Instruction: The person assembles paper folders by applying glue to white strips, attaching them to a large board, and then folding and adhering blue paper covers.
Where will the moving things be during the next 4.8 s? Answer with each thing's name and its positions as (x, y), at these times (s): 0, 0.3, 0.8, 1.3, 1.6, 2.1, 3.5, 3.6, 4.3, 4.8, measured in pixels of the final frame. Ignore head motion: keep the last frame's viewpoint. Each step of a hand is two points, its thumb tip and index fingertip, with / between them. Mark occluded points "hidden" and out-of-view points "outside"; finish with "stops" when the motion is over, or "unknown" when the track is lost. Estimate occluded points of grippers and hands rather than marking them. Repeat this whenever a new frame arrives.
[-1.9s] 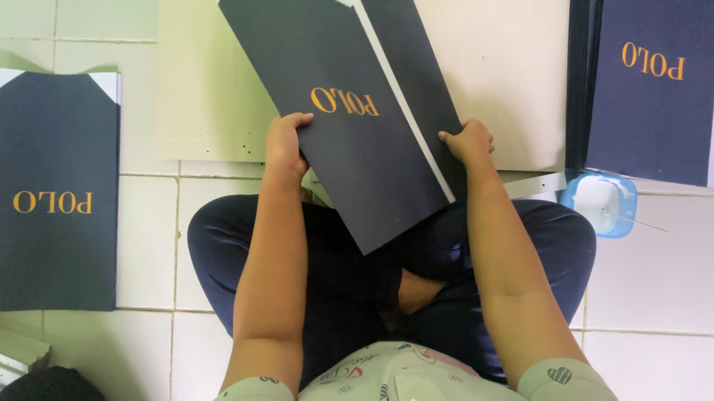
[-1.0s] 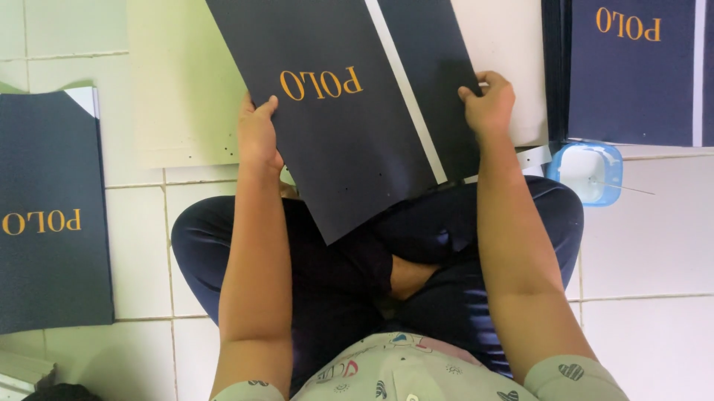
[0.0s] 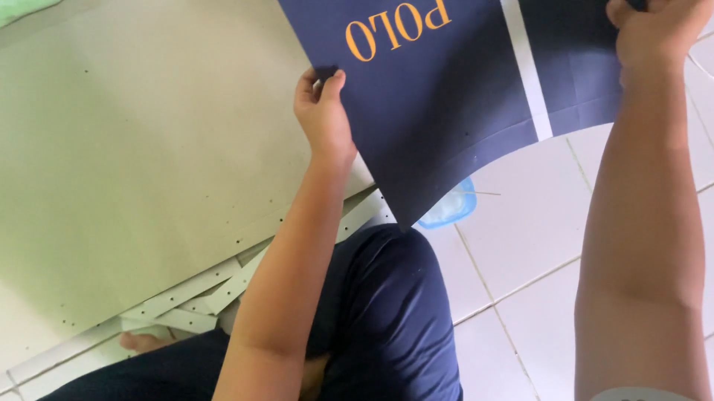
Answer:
navy POLO paper cover: (457, 61) (472, 41) (451, 40) stops
large beige board: (167, 134) (167, 134) (167, 134) (167, 134) (151, 150) (154, 181) outside stops
left hand: (338, 73)/(327, 64) (371, 49)/(365, 39) (361, 93)/(349, 86) (229, 257)/(230, 229) (210, 251)/(206, 239) (205, 262)/(205, 261) (228, 272)/(223, 245) (225, 270)/(224, 246) (224, 274)/(223, 251) (246, 280)/(241, 265)
right hand: (618, 10)/(649, 2) outside (522, 60)/(526, 35) (347, 165)/(345, 160) (260, 232)/(249, 220) (284, 218)/(277, 219) (264, 235)/(239, 235) (260, 236)/(234, 231) (248, 248)/(235, 243) (261, 283)/(247, 268)

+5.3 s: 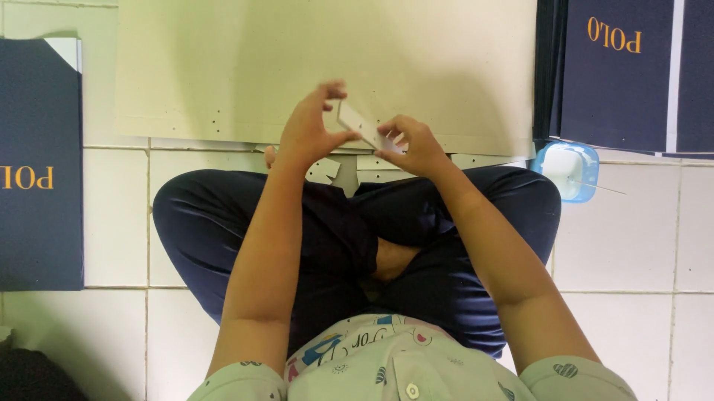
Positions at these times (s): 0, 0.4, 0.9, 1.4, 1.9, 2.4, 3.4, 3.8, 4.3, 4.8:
white two-hole strip: (366, 127) (382, 118) (385, 118) (388, 121) (399, 111) (412, 101) (387, 109) (396, 105) (393, 134) (397, 136)
white two-hole strip: (363, 127) (380, 119) (381, 119) (376, 121) (372, 115) (367, 107) (377, 114) (368, 109) (341, 101) (349, 103)
left hand: (360, 138)/(336, 88) (384, 126)/(381, 110) (387, 125)/(383, 114) (387, 126)/(384, 117) (384, 122)/(382, 113) (378, 112)/(376, 102) (379, 110)/(384, 109) (367, 107)/(370, 105) (344, 96)/(337, 96) (354, 100)/(345, 97)
right hand: (376, 154)/(380, 132) (378, 137)/(380, 122) (381, 135)/(381, 126) (383, 135)/(382, 127) (388, 130)/(387, 121) (394, 123)/(394, 114) (384, 124)/(389, 114) (391, 119)/(395, 109) (407, 147)/(406, 131) (406, 147)/(405, 126)

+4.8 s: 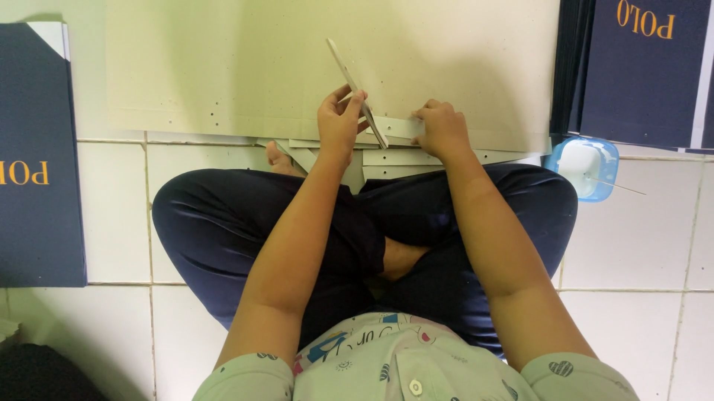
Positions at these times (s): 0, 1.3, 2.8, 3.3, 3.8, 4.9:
white two-hole strip: (356, 94) (365, 98) (218, 80) (198, 115) (209, 109) (199, 110)
white two-hole strip: hidden (387, 90) (246, 115) (306, 130) (306, 130) (358, 130)
left hand: (362, 91)/(352, 87) (374, 104)/(373, 96) (132, 84)/(134, 80) (144, 120)/(143, 119) (151, 93)/(148, 96) (332, 155)/(340, 120)
right hand: (415, 139)/(414, 117) (396, 115)/(391, 112) (250, 98)/(232, 85) (225, 123)/(209, 110) (337, 94)/(333, 85) (374, 158)/(375, 127)

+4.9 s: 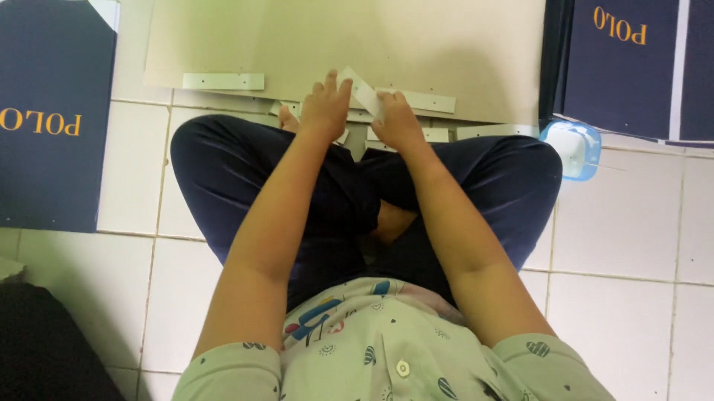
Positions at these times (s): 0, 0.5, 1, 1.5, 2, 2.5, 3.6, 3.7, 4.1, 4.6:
white two-hole strip: (415, 100) (415, 100) (415, 100) (408, 91) (463, 71) (554, 134) (565, 173) (565, 172) (566, 169) (569, 160)
white two-hole strip: (364, 94) (414, 99) (397, 127) stops
thin glue stick: (601, 151) (601, 151) (601, 151) (601, 151) (601, 151) (601, 151) (589, 117) (586, 115) (585, 116) (610, 126)
left hand: (338, 116)/(348, 82) (371, 115)/(375, 94) (366, 142)/(371, 125) (384, 102)/(382, 80) (418, 65)/(441, 84) (520, 127)/(532, 145) (531, 158)/(540, 170) (531, 157)/(540, 169) (534, 154)/(541, 163) (544, 149)/(545, 149)
right hand: (377, 123)/(379, 96) (438, 111)/(422, 84) (409, 119)/(410, 105) (423, 106)/(425, 89) (496, 70)/(486, 80) (618, 175)/(662, 159) (594, 111)/(587, 120) (595, 108)/(587, 117) (595, 112)/(591, 120) (643, 138)/(628, 146)

